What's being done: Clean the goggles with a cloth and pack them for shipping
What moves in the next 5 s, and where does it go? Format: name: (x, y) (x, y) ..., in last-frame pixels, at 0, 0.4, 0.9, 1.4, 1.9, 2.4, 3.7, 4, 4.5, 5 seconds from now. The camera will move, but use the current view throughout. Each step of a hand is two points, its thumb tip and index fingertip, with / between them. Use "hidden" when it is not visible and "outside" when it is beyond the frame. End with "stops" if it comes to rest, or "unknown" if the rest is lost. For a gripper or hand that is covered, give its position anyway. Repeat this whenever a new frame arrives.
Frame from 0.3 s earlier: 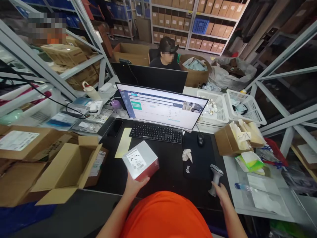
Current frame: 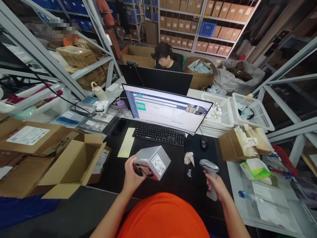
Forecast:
white goggles product box: (152, 163) (149, 166) (151, 172) (152, 175) (149, 176) stops
gray barcode scanner: (211, 176) (188, 186) (217, 182) hidden hidden hidden hidden (215, 175) hidden hidden
left hand: (145, 170)/(136, 158) (140, 172)/(134, 162) (139, 181)/(136, 167) (136, 185)/(143, 165) (137, 183)/(144, 163) (136, 183)/(144, 162) (141, 176)/(138, 158) (128, 152)/(124, 150) (122, 148)/(118, 149) (124, 152)/(125, 152)
right hand: (203, 173)/(203, 174) (184, 196)/(182, 192) (213, 180)/(213, 184) unknown

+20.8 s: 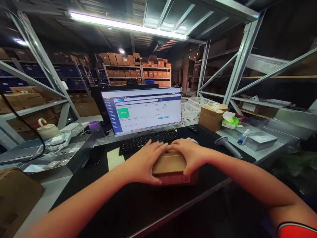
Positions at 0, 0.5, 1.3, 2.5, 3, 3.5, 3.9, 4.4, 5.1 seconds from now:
gray barcode scanner: (228, 146) (207, 145) (173, 144) (217, 143) stops
small cardboard parcel: (173, 167) (145, 158) (130, 160) hidden (51, 125) (54, 128) (48, 134) (95, 145) (138, 177)
black utility knife: hidden hidden hidden hidden hidden hidden hidden (178, 118) (148, 147)
left hand: (160, 181)/(169, 146) (142, 165)/(129, 150) (127, 168)/(105, 163) unknown

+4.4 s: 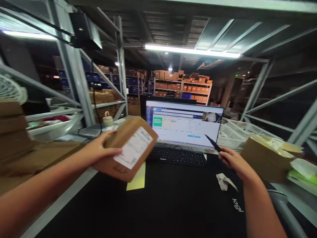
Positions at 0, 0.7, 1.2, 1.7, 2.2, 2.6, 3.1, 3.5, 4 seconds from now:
small cardboard parcel: (128, 148) (152, 204) (151, 205) (154, 201) (153, 197) (149, 207) (150, 203) (148, 202) (133, 195)
black utility knife: (214, 144) (172, 169) (145, 182) (208, 185) (169, 168) (172, 170) (187, 196) (199, 174) (168, 233)
left hand: (124, 149)/(120, 133) (134, 220)/(140, 203) (138, 220)/(137, 204) (156, 221)/(148, 194) (147, 209)/(140, 213) outside/(147, 228) (157, 187)/(159, 175) (154, 179)/(155, 174) (129, 180)/(119, 161)
right hand: (217, 153)/(213, 149) (173, 173)/(169, 169) (156, 178)/(156, 182) (208, 183)/(201, 180) (166, 177)/(166, 175) (168, 176)/(166, 174) (195, 195)/(188, 187) (207, 176)/(202, 170) (187, 227)/(175, 207)

